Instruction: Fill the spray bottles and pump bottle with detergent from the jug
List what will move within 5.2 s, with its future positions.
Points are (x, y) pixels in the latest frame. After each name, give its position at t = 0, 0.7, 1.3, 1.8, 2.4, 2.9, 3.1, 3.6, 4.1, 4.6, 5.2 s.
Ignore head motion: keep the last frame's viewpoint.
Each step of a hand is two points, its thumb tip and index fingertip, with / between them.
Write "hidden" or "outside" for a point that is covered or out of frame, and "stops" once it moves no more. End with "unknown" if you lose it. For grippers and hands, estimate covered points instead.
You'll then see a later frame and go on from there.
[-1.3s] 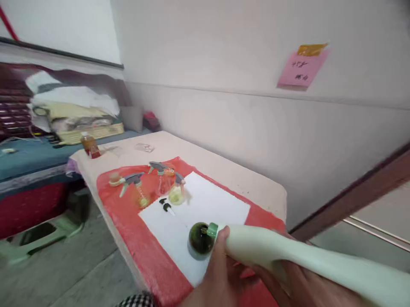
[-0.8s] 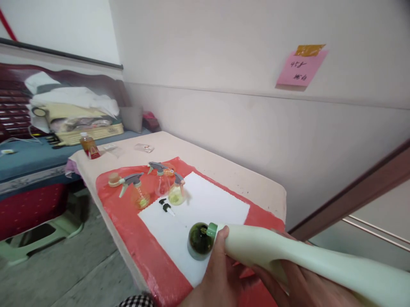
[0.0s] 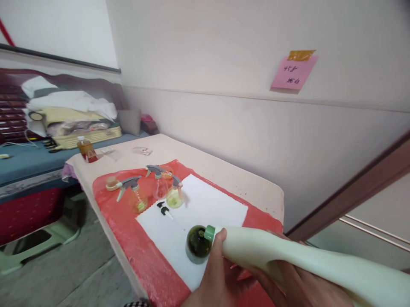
pale green detergent jug: (291, 262) (258, 221) (238, 209) (241, 210) stops
dark green pump bottle: (198, 243) (198, 243) (198, 243) (201, 242) (197, 239) (205, 234) (210, 241) (217, 244) (218, 240) (215, 237) (210, 237)
black pump head with tube: (163, 208) (163, 208) (164, 209) (160, 210) (187, 198) (200, 206) (202, 203) (200, 202) (200, 202) (188, 198) (190, 200)
left hand: (222, 231)/(240, 232) (201, 203)/(202, 201) (167, 202)/(166, 201) (163, 207)/(162, 207) (191, 205)/(193, 197) (203, 211)/(205, 207) (203, 209)/(204, 204) (201, 205)/(201, 201) (206, 209)/(205, 205) (196, 201)/(197, 201) (198, 204)/(199, 201)
right hand: (259, 275)/(262, 244) (273, 222)/(267, 214) (238, 230)/(249, 220) (196, 259)/(211, 226) (190, 254)/(206, 226) (197, 249)/(212, 221) (204, 254)/(215, 223) (218, 258)/(218, 221) (213, 258)/(223, 221) (232, 252)/(222, 223) (234, 232)/(201, 231)

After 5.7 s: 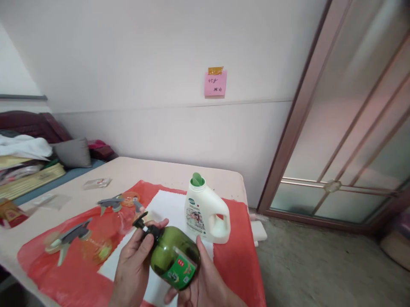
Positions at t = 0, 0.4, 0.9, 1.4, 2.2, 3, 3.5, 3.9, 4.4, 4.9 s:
dark green pump bottle: (175, 258) (173, 260) (183, 259) (259, 218) (233, 209) (229, 209) stops
black pump head with tube: (145, 228) (145, 228) (171, 232) (283, 194) (234, 196) stops
clear yellow spray bottle: (144, 224) (144, 224) (144, 224) (144, 224) (144, 224) (151, 222) (185, 270) (180, 259) (175, 263) (173, 256)
grey and pink spray head: (138, 205) (138, 205) (138, 205) (138, 205) (138, 205) (138, 213) (151, 233) (155, 233) (103, 224) (138, 222)
left hand: (151, 232)/(153, 221) (154, 234)/(157, 221) (180, 240)/(177, 226) (170, 230)/(154, 213) (143, 223)/(138, 226) (145, 212)/(144, 213) (162, 240)/(172, 233) (162, 231)/(166, 230) (111, 222)/(116, 223) (143, 226)/(138, 227)
right hand: (199, 234)/(163, 268) (198, 237)/(163, 267) (177, 292)/(192, 229) (256, 225)/(271, 202) (225, 213)/(236, 202) (240, 218)/(248, 210) (190, 303)/(175, 245) (176, 286)/(179, 236) (177, 294)/(178, 245) (173, 279)/(179, 243)

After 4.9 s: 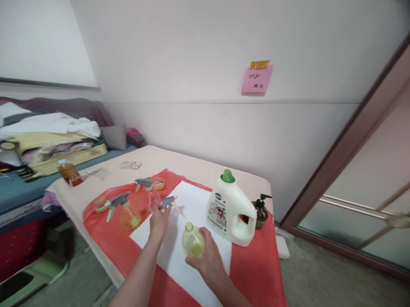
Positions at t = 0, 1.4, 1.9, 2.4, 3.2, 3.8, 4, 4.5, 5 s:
pale green detergent jug: (230, 210) (264, 224) (275, 231) (269, 232) (263, 230) stops
grey and pink spray head: (167, 203) (170, 213) stops
left hand: (170, 207)/(165, 207) (199, 218)/(195, 215) (220, 214)/(224, 213) (209, 214)/(219, 217) (204, 216)/(213, 216) stops
right hand: (193, 260)/(200, 231) (248, 225)/(254, 222) (241, 232)/(249, 205) (239, 231)/(239, 207) (245, 232)/(224, 212) (246, 232)/(223, 213) (247, 231)/(224, 212) (246, 227)/(228, 212) (245, 229)/(228, 216)

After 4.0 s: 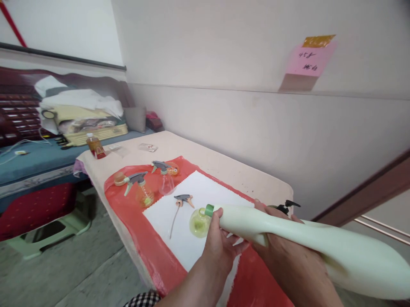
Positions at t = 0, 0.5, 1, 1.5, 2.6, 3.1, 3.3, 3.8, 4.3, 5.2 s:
right hand: (270, 236)/(244, 211) (271, 232)/(249, 211) (268, 233)/(248, 216) (265, 231)/(251, 209) (268, 232)/(251, 210) (271, 234)/(250, 214) (269, 233)/(253, 208) (270, 235)/(250, 214) stops

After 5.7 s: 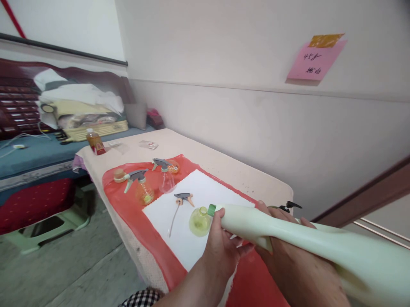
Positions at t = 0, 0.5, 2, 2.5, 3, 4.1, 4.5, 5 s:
pale green detergent jug: (295, 237) (294, 237) (283, 230) (261, 215) (246, 205) (249, 207) stops
clear yellow spray bottle: (199, 222) (199, 222) (199, 222) (199, 222) (199, 222) (226, 230) (225, 232) (213, 240)
grey and pink spray head: (183, 197) (183, 197) (183, 197) (183, 197) (183, 197) (186, 196) (189, 176) (172, 168)
left hand: (223, 209)/(236, 211) (223, 209)/(236, 211) (227, 206)/(232, 210) (180, 182)/(179, 183) (203, 211)/(197, 197) (185, 203)/(187, 199) (188, 185)/(186, 184) (176, 173)/(171, 171)
right hand: (275, 239)/(252, 215) (275, 239)/(251, 213) (266, 227)/(278, 208) unknown

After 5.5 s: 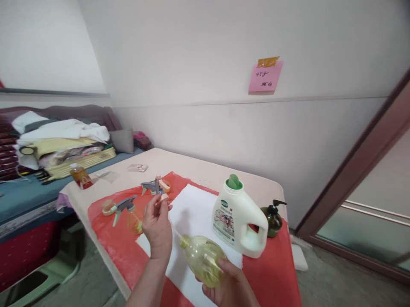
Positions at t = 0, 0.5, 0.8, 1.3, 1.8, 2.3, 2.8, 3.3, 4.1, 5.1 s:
clear yellow spray bottle: (204, 260) (210, 245) (211, 244) (209, 245) (208, 245) (214, 244) (217, 243) (213, 249) (201, 249) (204, 249)
grey and pink spray head: (160, 188) (177, 207) (180, 207) (176, 207) (179, 207) (188, 210) (185, 212) (187, 213) (177, 210) (173, 209)
left hand: (165, 199)/(160, 195) (186, 208)/(182, 207) (187, 209)/(182, 204) (180, 208)/(187, 209) (185, 208)/(183, 207) (194, 212)/(195, 209) (192, 213)/(192, 209) (197, 216)/(194, 214) (186, 209)/(185, 213) (183, 207)/(186, 214)
right hand: (216, 257)/(208, 247) (222, 245)/(215, 234) (224, 246)/(219, 230) (222, 247)/(219, 229) (221, 246)/(218, 233) (225, 245)/(222, 230) (226, 257)/(228, 229) (232, 235)/(205, 245) (212, 249)/(207, 238) (210, 262)/(218, 237)

